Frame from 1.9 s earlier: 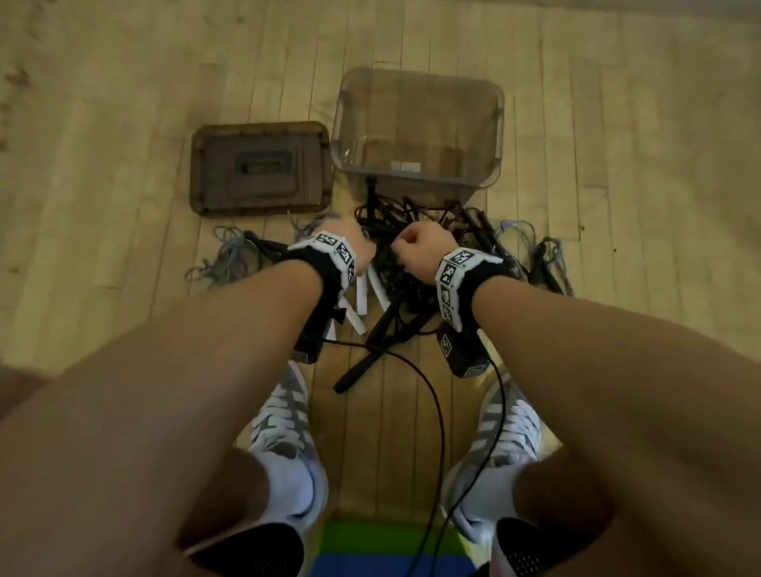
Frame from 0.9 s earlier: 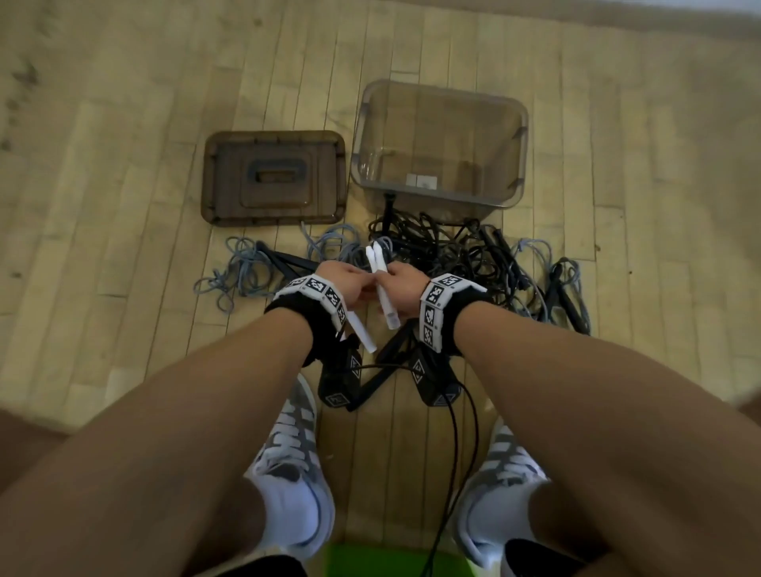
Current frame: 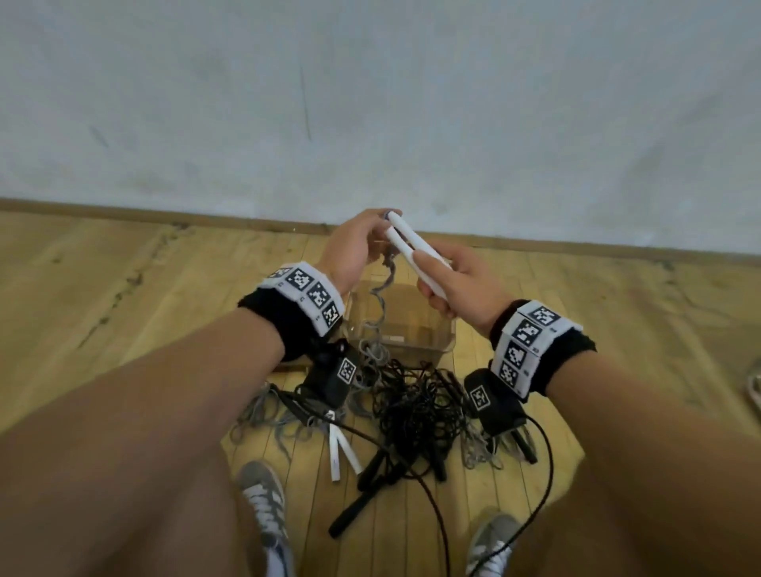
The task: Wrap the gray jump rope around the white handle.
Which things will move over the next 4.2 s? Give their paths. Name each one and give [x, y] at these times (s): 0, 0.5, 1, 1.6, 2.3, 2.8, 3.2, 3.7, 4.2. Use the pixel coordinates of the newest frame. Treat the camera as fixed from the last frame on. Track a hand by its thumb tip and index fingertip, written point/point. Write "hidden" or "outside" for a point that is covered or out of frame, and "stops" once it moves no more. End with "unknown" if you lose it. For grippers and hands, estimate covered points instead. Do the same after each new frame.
gray jump rope with white handles: [417, 253] [446, 238] [449, 243] [470, 214] [438, 285] [433, 253] [468, 227] [471, 243] [440, 267]
left hand: [381, 224]/[401, 222] [412, 210]/[427, 226] [424, 218]/[442, 233] [426, 289]/[434, 266] [447, 261]/[441, 265] [426, 216]/[430, 230] [441, 234]/[453, 244] [451, 256]/[453, 264] [423, 237]/[429, 233]
right hand: [416, 250]/[405, 252] [447, 236]/[434, 230] [439, 237]/[424, 247] [463, 218]/[461, 218] [437, 288]/[429, 277] [437, 266]/[432, 275] [462, 233]/[453, 245] [472, 253]/[479, 261] [449, 278]/[446, 284]

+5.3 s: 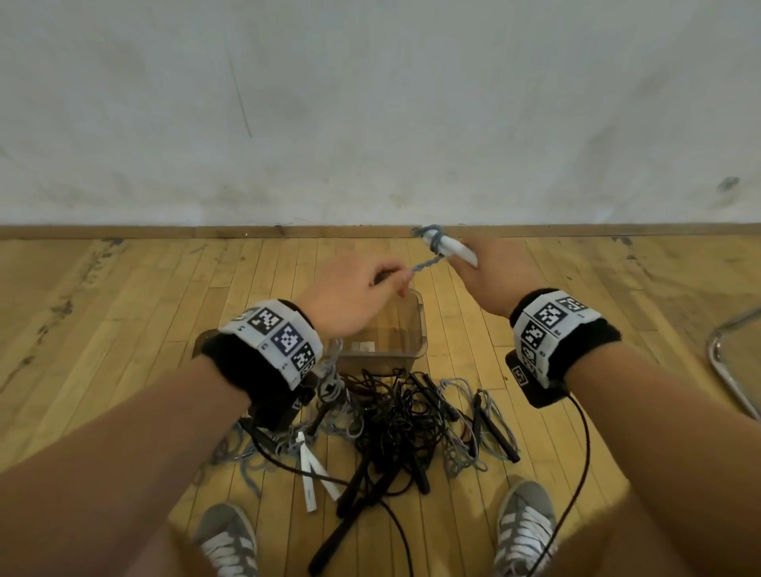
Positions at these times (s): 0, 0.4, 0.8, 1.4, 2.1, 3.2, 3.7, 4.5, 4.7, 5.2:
gray jump rope with white handles: [448, 246] [399, 283] [439, 212] [449, 248] [434, 210] [400, 226] [408, 218] [385, 219] [386, 219] [421, 203]
left hand: [408, 269]/[406, 296] [373, 225]/[381, 248] [411, 232]/[433, 253] [405, 240]/[402, 271] [392, 221]/[411, 220] [371, 205]/[386, 231] [372, 224]/[370, 208] [374, 208]/[386, 226] [376, 204]/[389, 227] [379, 225]/[388, 227]
right hand: [452, 253]/[458, 263] [408, 294]/[400, 292] [436, 221]/[439, 227] [456, 251]/[461, 258] [435, 228]/[445, 186] [398, 255]/[394, 221] [411, 244]/[412, 199] [374, 265]/[391, 195] [387, 256]/[386, 203] [427, 237]/[432, 179]

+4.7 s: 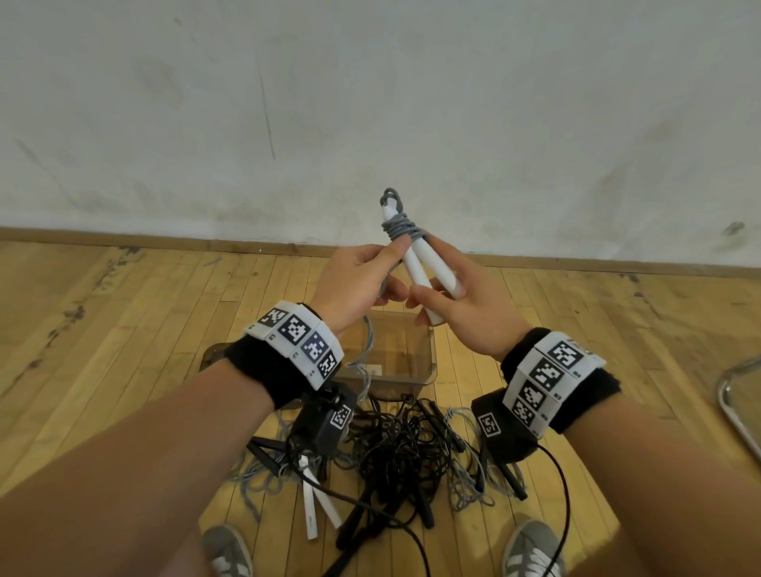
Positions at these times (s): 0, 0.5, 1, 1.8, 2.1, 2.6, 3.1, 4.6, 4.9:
gray jump rope with white handles: [414, 250] [447, 236] [421, 244] [425, 243] [446, 234] [441, 239] [420, 245] [442, 243] [423, 246]
left hand: [406, 236]/[415, 258] [406, 255]/[414, 257] [402, 243]/[411, 254] [398, 228]/[412, 240] [410, 256]/[410, 252] [417, 246]/[419, 236] [411, 232]/[417, 257] [406, 248]/[407, 234] [403, 246]/[403, 233]
right hand: [413, 285]/[414, 234] [452, 269]/[459, 214] [441, 260]/[429, 225] [424, 275]/[433, 225] [450, 265]/[457, 213] [442, 271]/[457, 229] [444, 263]/[433, 237] [455, 258]/[453, 230] [437, 271]/[436, 226]

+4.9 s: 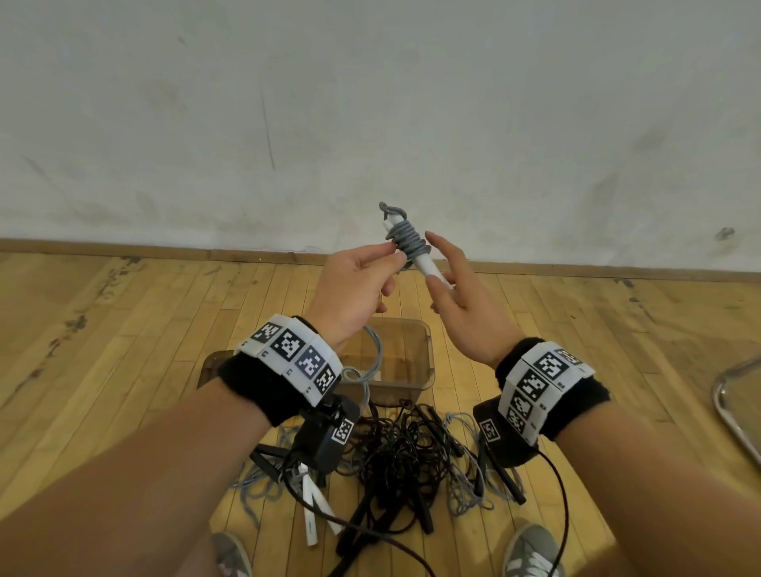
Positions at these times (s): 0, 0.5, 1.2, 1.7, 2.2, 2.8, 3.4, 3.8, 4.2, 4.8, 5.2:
gray jump rope with white handles: [417, 252] [414, 252] [434, 253] [419, 248] [421, 249] [439, 253] [426, 246] [414, 252] [423, 249] [447, 246] [432, 245]
left hand: [398, 251]/[398, 240] [408, 240]/[396, 245] [403, 264]/[404, 240] [416, 246]/[404, 241] [410, 243]/[413, 241] [420, 259]/[412, 241] [417, 255]/[406, 245] [417, 246]/[396, 246] [420, 249]/[414, 244] [425, 261]/[419, 248] [421, 262]/[413, 237]
right hand: [432, 276]/[429, 233] [402, 295]/[426, 244] [433, 287]/[455, 249] [431, 274]/[432, 242] [411, 289]/[432, 240] [439, 287]/[450, 241] [445, 269]/[437, 234] [412, 291]/[435, 234] [423, 289]/[432, 246] [446, 279]/[458, 236] [453, 262]/[447, 228]

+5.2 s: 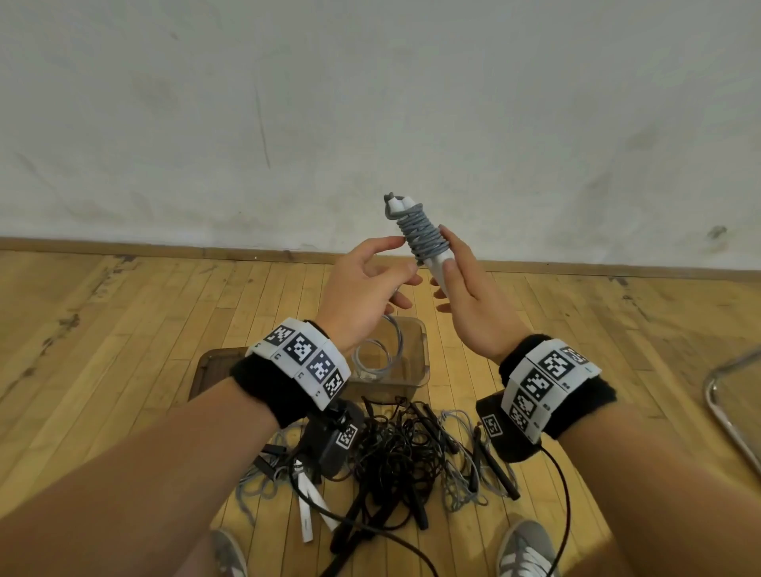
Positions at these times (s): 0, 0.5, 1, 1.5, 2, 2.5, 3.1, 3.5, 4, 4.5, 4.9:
gray jump rope with white handles: [426, 242] [413, 247] [427, 245] [430, 253] [417, 244] [413, 245] [444, 240] [424, 245] [412, 249] [411, 243] [420, 243]
left hand: [414, 259]/[406, 234] [418, 250]/[399, 240] [421, 254]/[409, 241] [416, 261]/[413, 246] [409, 264]/[399, 239] [417, 255]/[402, 235] [421, 276]/[419, 271] [391, 256]/[392, 241] [410, 259]/[392, 233] [410, 256]/[410, 234] [414, 271]/[396, 234]
right hand: [446, 259]/[440, 224] [407, 278]/[434, 227] [429, 275]/[456, 215] [432, 287]/[443, 245] [428, 269]/[431, 234] [409, 289]/[424, 238] [441, 277]/[458, 233] [449, 264]/[440, 229] [411, 283]/[433, 240] [410, 286]/[424, 242] [425, 281]/[435, 228]

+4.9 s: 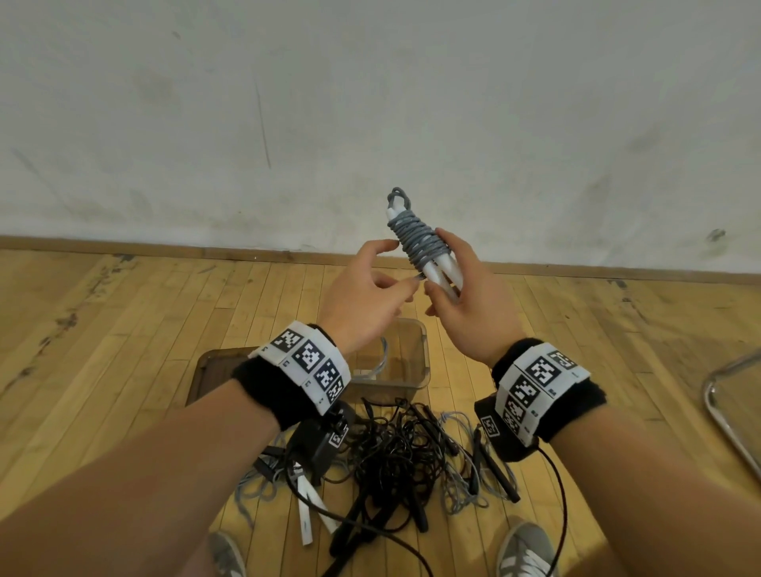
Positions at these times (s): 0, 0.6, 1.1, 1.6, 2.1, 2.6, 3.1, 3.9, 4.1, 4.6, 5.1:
gray jump rope with white handles: [423, 245] [408, 243] [412, 246] [431, 249] [409, 244] [405, 243] [415, 252] [403, 246] [402, 247] [414, 247] [418, 254]
left hand: [418, 273]/[399, 236] [410, 256]/[389, 232] [418, 262]/[402, 235] [414, 273]/[405, 256] [405, 262]/[392, 244] [414, 261]/[393, 242] [419, 266]/[399, 250] [411, 252]/[393, 252] [414, 251]/[393, 248] [417, 258]/[395, 240] [411, 258]/[392, 246]
right hand: [428, 283]/[438, 230] [422, 269]/[418, 229] [407, 288]/[419, 241] [437, 284]/[441, 233] [429, 267]/[418, 229] [401, 285]/[426, 233] [420, 291]/[436, 238] [428, 269]/[421, 241] [414, 281]/[421, 234] [423, 283]/[431, 244] [415, 298]/[439, 250]

